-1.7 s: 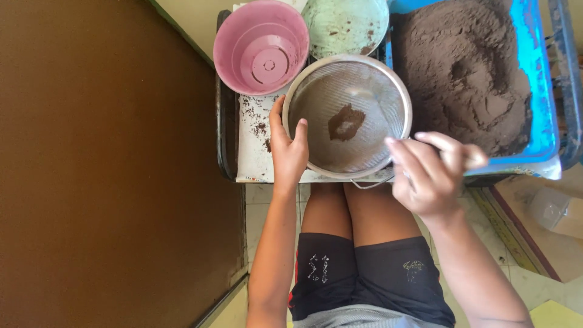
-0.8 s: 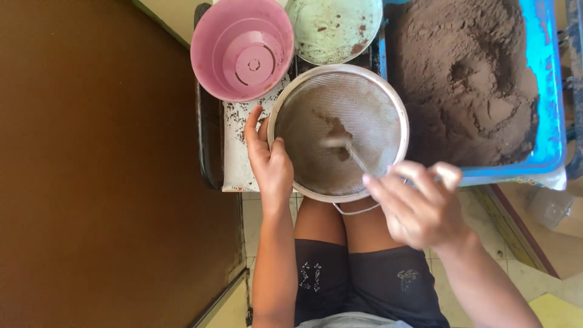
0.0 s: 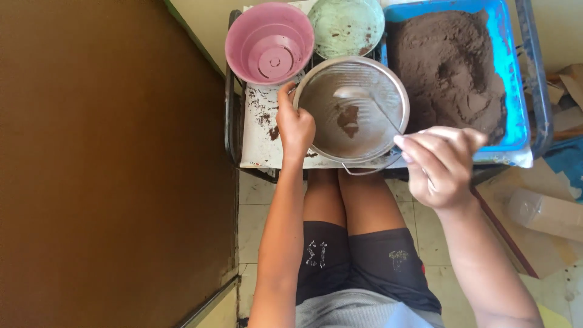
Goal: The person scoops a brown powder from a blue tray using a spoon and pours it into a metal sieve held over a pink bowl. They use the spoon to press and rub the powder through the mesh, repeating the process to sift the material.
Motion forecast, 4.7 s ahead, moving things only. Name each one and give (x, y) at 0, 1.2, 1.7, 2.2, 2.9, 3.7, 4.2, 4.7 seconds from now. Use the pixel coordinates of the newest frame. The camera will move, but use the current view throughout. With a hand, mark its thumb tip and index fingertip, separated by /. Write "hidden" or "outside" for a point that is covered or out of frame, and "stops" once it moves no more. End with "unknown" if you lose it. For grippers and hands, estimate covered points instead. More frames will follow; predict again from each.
metal ladle spoon: (387, 118) (376, 117) (384, 140) (380, 118) (384, 127) (377, 125) (370, 133) (369, 130)
right hand: (402, 144)/(392, 140) (390, 128)/(383, 126) (414, 152)/(393, 152) (400, 125)/(385, 131) (399, 143)/(387, 143) (390, 144)/(378, 137) (380, 155)/(372, 148) (382, 145)/(371, 141)

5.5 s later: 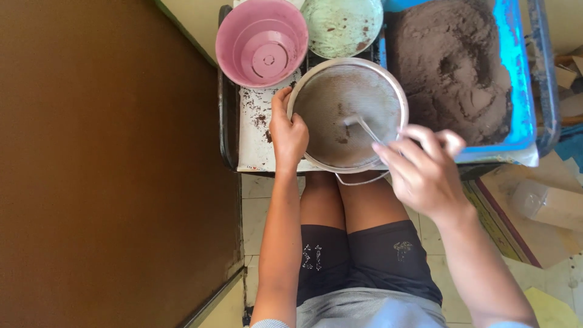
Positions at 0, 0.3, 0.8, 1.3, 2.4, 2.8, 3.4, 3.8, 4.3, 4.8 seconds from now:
round metal mesh sieve: (347, 116) (347, 115) (349, 114) (349, 115) (352, 117) (348, 111) (541, 31) (542, 42) (332, 115) (337, 115)
metal ladle spoon: (373, 136) (377, 165) (378, 141) (383, 158) (419, 131) (405, 158) outside outside (553, 135) (515, 31)
left hand: (293, 118)/(288, 88) (292, 120)/(288, 90) (292, 120)/(290, 90) (294, 120)/(290, 89) (296, 117)/(292, 89) (294, 113)/(288, 85) (475, 66)/(536, 42) (505, 58)/(576, 41) (289, 117)/(275, 81) (296, 128)/(285, 93)
right hand: (386, 153)/(376, 149) (391, 179)/(383, 179) (394, 164)/(383, 160) (400, 175)/(387, 172) (438, 175)/(429, 159) (429, 198)/(416, 185) outside outside outside/(573, 146) (526, 37)/(519, 32)

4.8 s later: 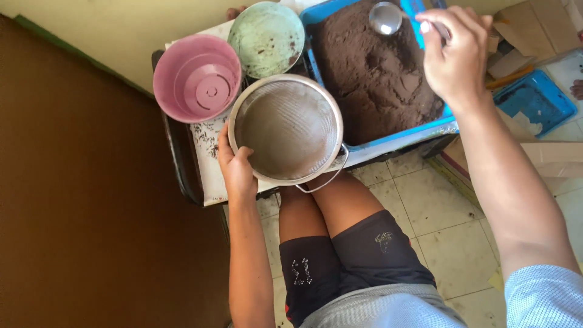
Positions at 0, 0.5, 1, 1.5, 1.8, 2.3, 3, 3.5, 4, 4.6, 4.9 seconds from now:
metal ladle spoon: (415, 20) (408, 18) (342, 91) (425, 31) (402, 44) (394, 62) (417, 34) (419, 36) (313, 118) (442, 32) (431, 46)
left hand: (249, 151)/(231, 120) (241, 145)/(237, 117) (242, 144)/(235, 117) (242, 143)/(232, 113) (242, 146)/(225, 100) (245, 145)/(233, 102) stops
right hand: (426, 23)/(419, 21) (431, 12)/(421, 11) (368, 106)/(357, 107) (437, 45)/(431, 40) (417, 50)/(409, 47) (416, 77)/(405, 73) (430, 42)/(419, 41) (435, 38)/(429, 36) (335, 135)/(322, 136) (468, 40)/(457, 34) (448, 52)/(441, 48)

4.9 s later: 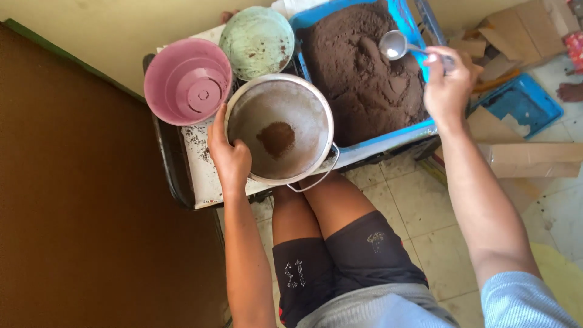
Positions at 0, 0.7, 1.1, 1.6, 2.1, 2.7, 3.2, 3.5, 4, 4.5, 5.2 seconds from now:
metal ladle spoon: (418, 50) (340, 91) (392, 62) (409, 60) (388, 64) (424, 56) (414, 56) (418, 50) (368, 77) (424, 51) (416, 45)
right hand: (434, 56)/(428, 52) (377, 112)/(368, 117) (419, 84)/(411, 89) (425, 67)/(418, 63) (415, 85)/(406, 83) (442, 67)/(434, 63) (430, 61)/(425, 57) (444, 56)/(439, 52) (393, 98)/(383, 95) (430, 54)/(426, 52) (439, 53)/(430, 49)

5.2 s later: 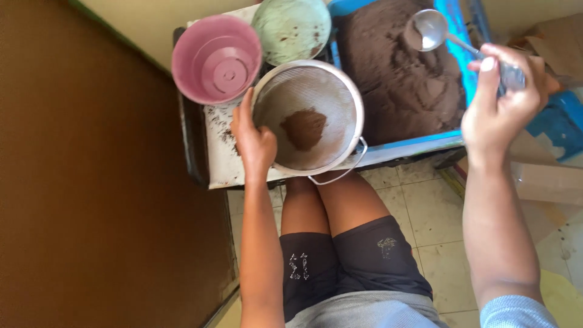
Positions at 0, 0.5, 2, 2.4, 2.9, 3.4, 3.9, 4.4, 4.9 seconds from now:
metal ladle spoon: (465, 46) (398, 71) (369, 74) (467, 45) (462, 53) (389, 86) (328, 133) (462, 65) (453, 69)
right hand: (490, 59)/(480, 54) (421, 91)/(408, 88) (393, 99)/(379, 94) (482, 56)/(473, 53) (472, 57)/(466, 55) (422, 103)/(407, 104) (351, 142)/(341, 140) (476, 75)/(466, 73) (478, 73)/(470, 69)

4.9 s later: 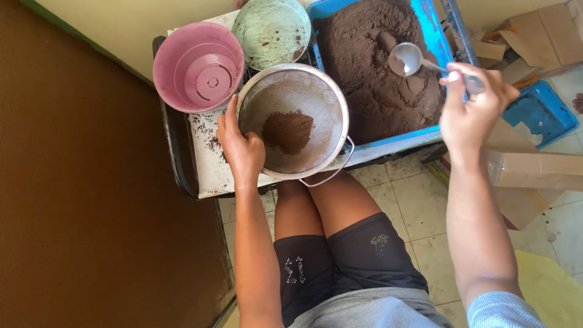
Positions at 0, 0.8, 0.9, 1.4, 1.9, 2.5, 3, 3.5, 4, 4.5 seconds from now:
metal ladle spoon: (433, 67) (349, 124) (317, 145) (308, 138) (315, 156) (302, 130) (334, 177) (305, 149) (308, 148) (310, 151)
right hand: (457, 70)/(449, 66) (373, 134)/(363, 137) (338, 149)/(331, 154) (331, 150)/(318, 151) (335, 170)/(320, 171) (317, 138)/(306, 141) (361, 197)/(342, 196) (319, 159)/(309, 164) (324, 164)/(312, 163) (324, 163)/(315, 163)

